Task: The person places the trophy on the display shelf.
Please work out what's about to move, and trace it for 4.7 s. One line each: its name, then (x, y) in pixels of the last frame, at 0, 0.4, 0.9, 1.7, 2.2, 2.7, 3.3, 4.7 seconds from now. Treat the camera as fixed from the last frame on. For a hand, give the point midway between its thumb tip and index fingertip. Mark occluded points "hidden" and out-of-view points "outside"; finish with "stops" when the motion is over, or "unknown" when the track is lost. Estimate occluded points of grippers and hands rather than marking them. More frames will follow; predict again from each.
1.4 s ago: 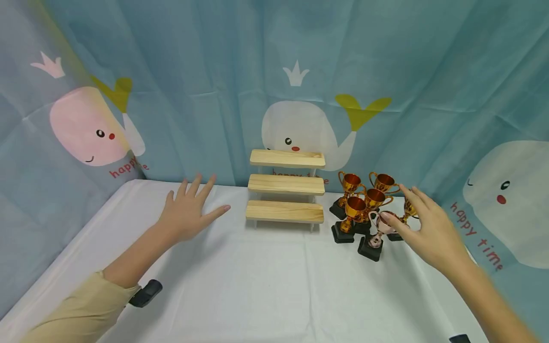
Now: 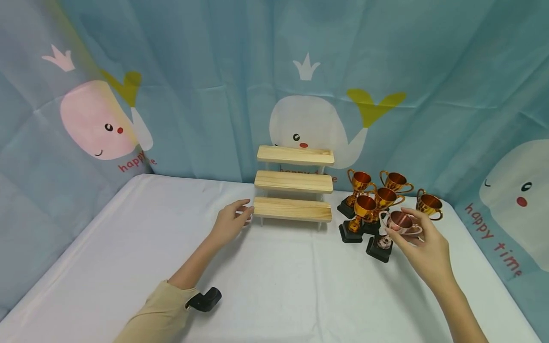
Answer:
rose-bronze trophy with black base: (389, 236) (390, 235) (394, 237) (372, 231) (355, 217) (341, 198) (327, 178) (291, 140)
right hand: (392, 222) (395, 223) (400, 223) (377, 219) (357, 203) (340, 184) (326, 159) (286, 118)

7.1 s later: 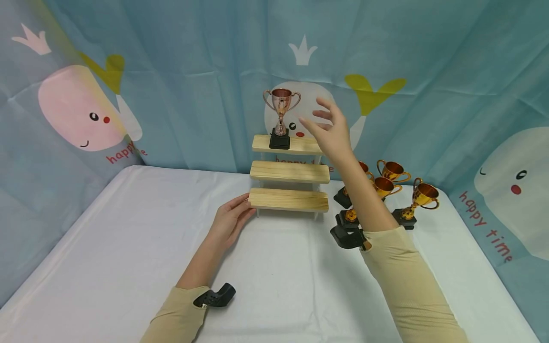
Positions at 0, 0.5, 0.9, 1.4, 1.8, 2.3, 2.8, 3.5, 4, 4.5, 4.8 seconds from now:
right hand: (304, 106) (314, 124) (326, 139) (343, 158) (357, 169) (362, 176) (358, 184) (356, 192) stops

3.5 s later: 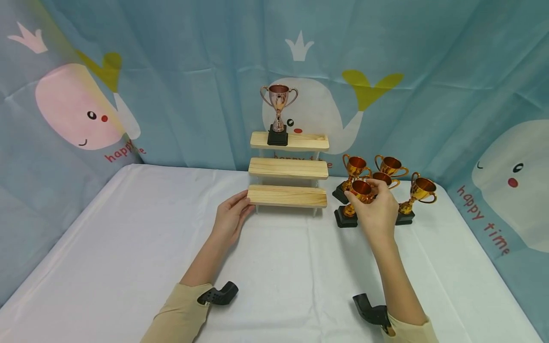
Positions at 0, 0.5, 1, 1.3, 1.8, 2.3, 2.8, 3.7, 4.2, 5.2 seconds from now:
gold trophy with black base: (353, 204) (353, 204) (347, 203) (346, 203) (348, 202) (346, 199) (346, 186) (336, 151) (328, 134) (316, 117)
right hand: (354, 187) (352, 186) (349, 187) (349, 187) (351, 184) (350, 180) (348, 168) (339, 128) (329, 108) (317, 91)

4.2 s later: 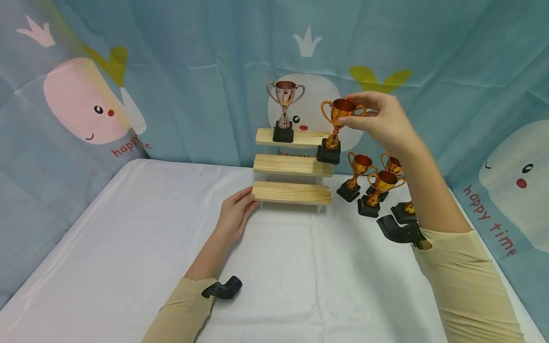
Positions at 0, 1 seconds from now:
gold trophy with black base: (335, 131) (324, 114)
right hand: (337, 105) (325, 88)

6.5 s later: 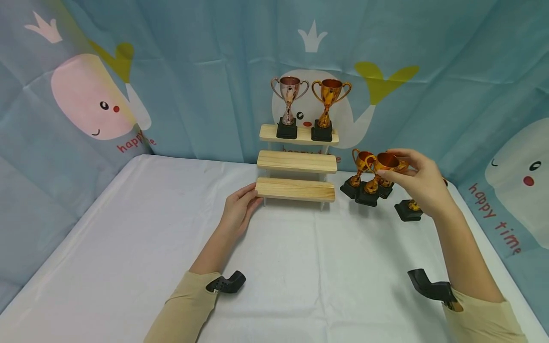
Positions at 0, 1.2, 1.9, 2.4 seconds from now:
gold trophy with black base: (377, 179) (351, 153) (325, 142) (305, 139)
right hand: (379, 158) (348, 130) (322, 117) (301, 114)

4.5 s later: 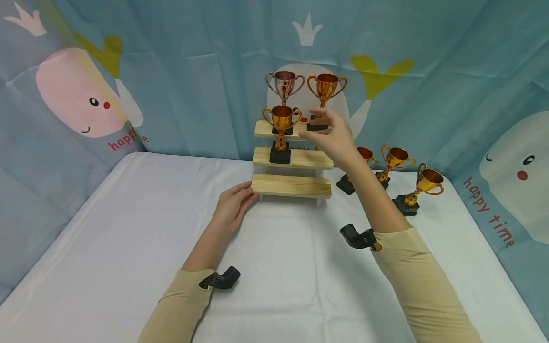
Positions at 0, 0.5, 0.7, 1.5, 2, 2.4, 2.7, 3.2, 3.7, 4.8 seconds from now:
gold trophy with black base: (354, 170) (354, 170) (354, 170) (354, 170) (354, 170) (355, 170) (354, 170) (355, 169) (355, 164) (350, 143)
right hand: (301, 119) (331, 127) (342, 129) (360, 139) (356, 149) (359, 153) (358, 152) (356, 148) (356, 141) (350, 118)

